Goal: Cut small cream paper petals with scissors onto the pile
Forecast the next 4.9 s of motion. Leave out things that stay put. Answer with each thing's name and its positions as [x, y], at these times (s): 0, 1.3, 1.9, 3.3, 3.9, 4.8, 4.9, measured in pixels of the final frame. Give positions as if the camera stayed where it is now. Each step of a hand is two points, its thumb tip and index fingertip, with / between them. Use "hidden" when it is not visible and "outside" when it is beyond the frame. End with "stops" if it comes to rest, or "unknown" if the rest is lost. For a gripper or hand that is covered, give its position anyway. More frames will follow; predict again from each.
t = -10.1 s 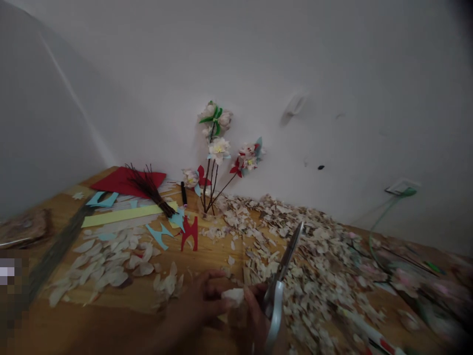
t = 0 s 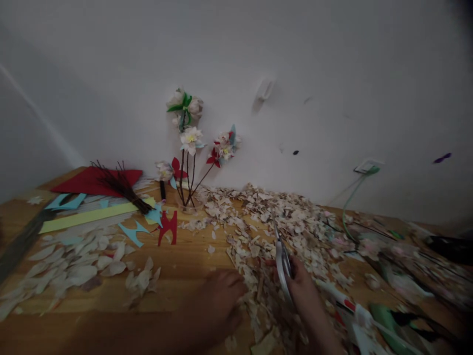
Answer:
silver scissors: hidden [271, 255] [261, 250] [280, 249] [272, 246] [226, 248] [227, 247]
left hand: [239, 313]/[249, 293] [230, 338]/[238, 289] [231, 306]/[234, 289] [263, 257]/[263, 248] unknown

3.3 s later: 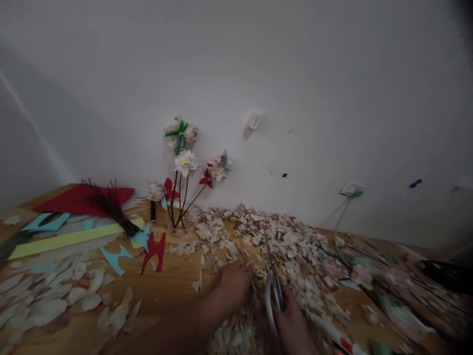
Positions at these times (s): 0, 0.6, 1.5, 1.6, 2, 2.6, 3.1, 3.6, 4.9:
silver scissors: [272, 277] [264, 274] [215, 277] [216, 275] [213, 278] [214, 279] [212, 281] [214, 282] [217, 280]
small cream paper petal: hidden hidden [187, 309] [188, 307] [188, 310] [192, 314] [188, 312] [191, 315] [191, 318]
right hand: [270, 292]/[272, 288] [261, 293]/[262, 291] [198, 303]/[211, 290] [200, 304]/[212, 289] [196, 310]/[210, 291] [202, 311]/[214, 287] [198, 312]/[210, 290] [202, 311]/[213, 289] [196, 311]/[203, 303]

